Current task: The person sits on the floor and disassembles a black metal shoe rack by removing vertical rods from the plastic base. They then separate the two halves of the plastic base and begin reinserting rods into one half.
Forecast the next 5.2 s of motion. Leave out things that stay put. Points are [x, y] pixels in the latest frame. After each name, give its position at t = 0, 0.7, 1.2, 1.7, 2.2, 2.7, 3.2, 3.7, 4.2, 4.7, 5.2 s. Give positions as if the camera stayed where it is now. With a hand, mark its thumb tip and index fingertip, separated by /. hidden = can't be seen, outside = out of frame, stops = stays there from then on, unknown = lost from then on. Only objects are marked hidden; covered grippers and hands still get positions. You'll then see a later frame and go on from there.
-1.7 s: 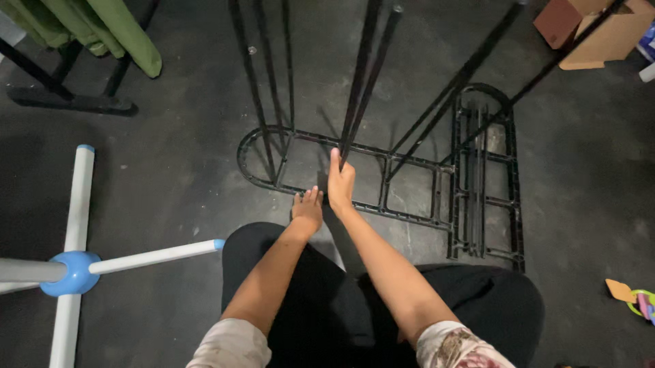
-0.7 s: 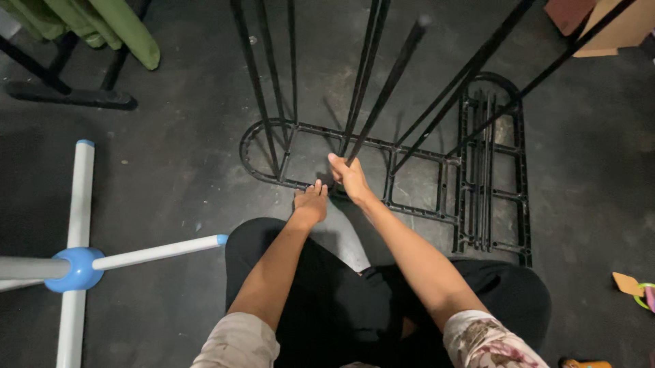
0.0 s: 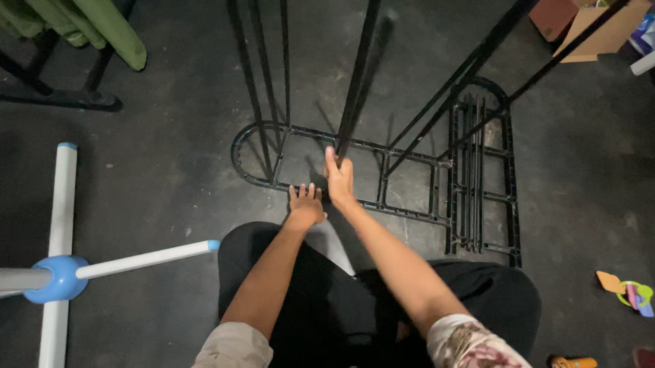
black metal rod: [362, 97] [538, 122] [484, 143] [473, 155] hidden hidden hidden hidden hidden hidden hidden
black metal rod: [251, 87] [251, 87] [251, 87] [251, 87] [251, 87] [251, 87] [254, 83] [245, 84] [277, 91] [251, 87] [276, 70]
left hand: [324, 213]/[318, 189] [345, 201]/[343, 199] [352, 205]/[353, 193] [350, 208]/[351, 197] [316, 195]/[323, 195] [276, 183]/[264, 175] [275, 197]/[269, 177] stops
right hand: [329, 151]/[330, 173] [467, 161]/[475, 156] [474, 181]/[494, 164] [454, 191]/[463, 177] [391, 186]/[392, 181] [266, 157]/[274, 136] [255, 158]/[265, 153] [253, 158]/[265, 152] [267, 159]/[268, 157] [250, 134]/[260, 157] [255, 77]/[279, 104]

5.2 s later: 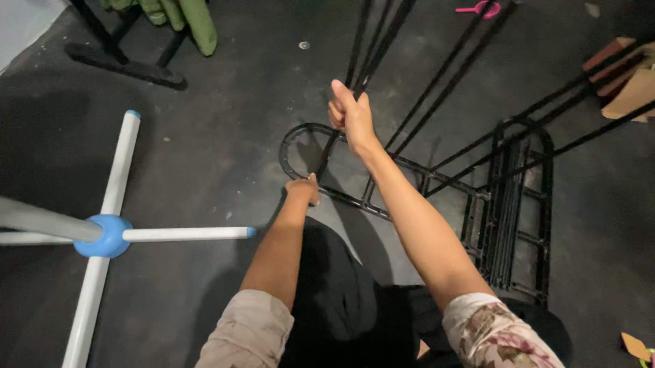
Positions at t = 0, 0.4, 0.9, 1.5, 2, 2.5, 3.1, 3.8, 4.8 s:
black metal rod: [364, 82] [447, 105] [512, 130] [617, 201] [527, 208] [530, 218] hidden hidden hidden
black metal rod: [352, 70] [352, 70] [352, 70] [352, 70] [352, 70] [352, 70] [352, 70] [381, 83] [368, 77]
left hand: [316, 202]/[310, 173] [336, 194]/[333, 181] [413, 220]/[414, 214] [408, 222]/[409, 211] [403, 221]/[404, 211] [390, 212]/[391, 203] [330, 171]/[318, 153] [329, 180]/[321, 172] [332, 191]/[329, 176]
right hand: [338, 84]/[352, 113] [388, 143]/[392, 165] [423, 205]/[428, 193] [520, 234]/[545, 227] [499, 245]/[504, 228] [486, 236]/[495, 221] [361, 178]/[367, 158] [334, 140]/[333, 154] [328, 146]/[340, 163]

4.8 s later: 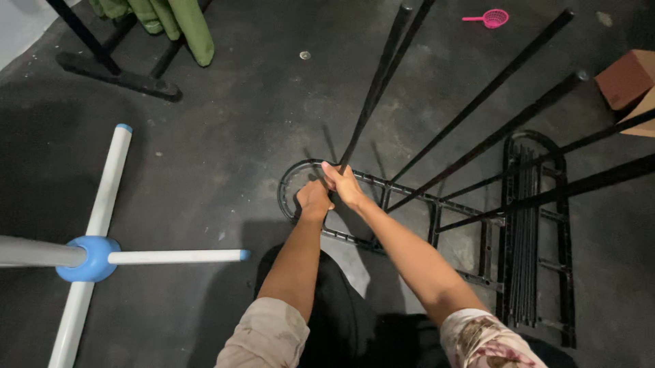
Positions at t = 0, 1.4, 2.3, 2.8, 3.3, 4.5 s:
black metal rod: [368, 100] [377, 97] [367, 100] [412, 113] [441, 135] [518, 110]
left hand: [328, 207]/[325, 192] [331, 205]/[325, 192] [330, 205]/[322, 193] [329, 203]/[322, 192] [329, 201]/[322, 189] [337, 194]/[329, 178]
right hand: [325, 164]/[337, 182] [330, 161]/[343, 177] [336, 171]/[337, 167] [344, 174]/[344, 171] [337, 186]/[339, 183] [384, 158]/[389, 162]

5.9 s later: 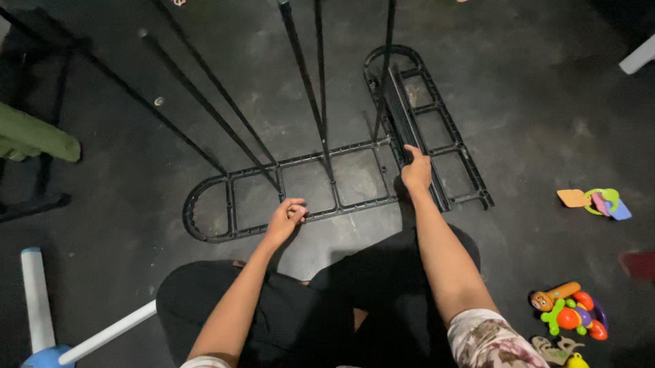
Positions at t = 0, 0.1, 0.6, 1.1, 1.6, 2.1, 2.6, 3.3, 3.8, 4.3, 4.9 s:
black metal rod: [133, 94] [133, 94] [133, 94] [133, 94] [143, 102] [164, 100] [160, 100] [149, 100] [139, 133] [341, 81] [403, 138]
left hand: [303, 211]/[303, 202] [299, 210]/[300, 202] [280, 204]/[280, 198] [201, 204]/[201, 199] [220, 201]/[205, 189] [219, 200]/[208, 185] [218, 200]/[209, 188] [222, 200]/[209, 185] [210, 189]/[195, 176] [242, 203]/[238, 190] [261, 211]/[261, 202]
right hand: [411, 167]/[409, 147] [411, 168]/[408, 149] [391, 174]/[396, 156] [259, 206]/[254, 201] [184, 165]/[194, 147] [184, 149]/[201, 163] [184, 136]/[191, 152] [162, 133]/[183, 148] [207, 192]/[207, 195] [323, 167]/[318, 155] [409, 171]/[415, 154]

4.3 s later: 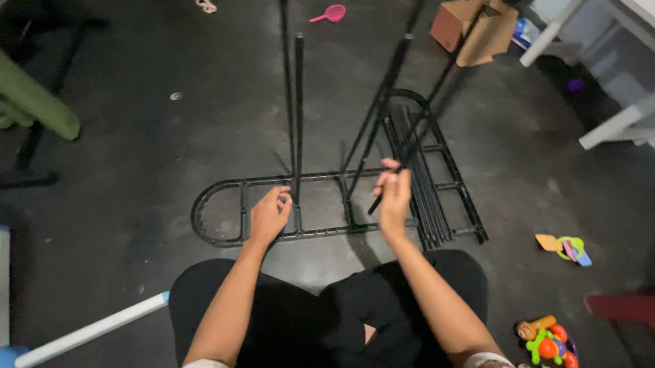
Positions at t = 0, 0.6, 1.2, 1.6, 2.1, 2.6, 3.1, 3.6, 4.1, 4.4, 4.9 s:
black metal rod: [430, 102] [429, 164] [433, 167] hidden hidden hidden hidden hidden hidden hidden hidden
black metal rod: [299, 121] [299, 121] [299, 121] [299, 121] [307, 120] [308, 116] [323, 128] [314, 125] [304, 124] [318, 123] [296, 123]
left hand: [290, 202]/[288, 189] [299, 213]/[299, 205] [297, 213]/[296, 205] [308, 222]/[302, 204] [311, 227]/[300, 208] [309, 228]/[301, 211] [309, 225]/[301, 219] [308, 229]/[304, 217] stops
right hand: [391, 174]/[384, 164] [431, 194]/[437, 180] [426, 198]/[429, 179] [346, 206]/[346, 195] [303, 192]/[305, 189] [300, 193]/[303, 190] [305, 176]/[306, 194] [296, 182]/[304, 194] [291, 184]/[300, 195] [300, 198]/[301, 193] [299, 196]/[299, 192]

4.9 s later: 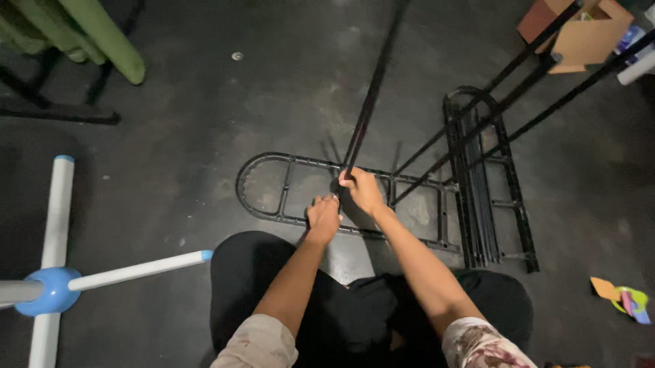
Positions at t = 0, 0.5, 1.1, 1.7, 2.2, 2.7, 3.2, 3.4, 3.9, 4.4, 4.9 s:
black metal rod: [368, 107] [397, 100] [389, 111] [380, 95] [428, 109] [392, 97] [414, 117] [474, 123] [564, 158] [480, 178] [484, 177]
left hand: [340, 218]/[335, 202] [338, 217]/[334, 199] [342, 209]/[334, 202] [343, 207]/[339, 201] [336, 198]/[331, 195] [344, 208]/[341, 196] [349, 209]/[341, 190] [353, 212]/[348, 191] [351, 211]/[351, 197] [349, 210]/[350, 197] [345, 210]/[347, 197]
right hand: [343, 182]/[343, 178] [346, 181]/[345, 176] [352, 158]/[348, 178] [338, 163]/[352, 177] [370, 155]/[356, 172] [335, 139]/[345, 158] [367, 171]/[371, 189] [397, 181]/[399, 197] [522, 190]/[522, 195] [481, 212]/[489, 197] [468, 211]/[481, 197]

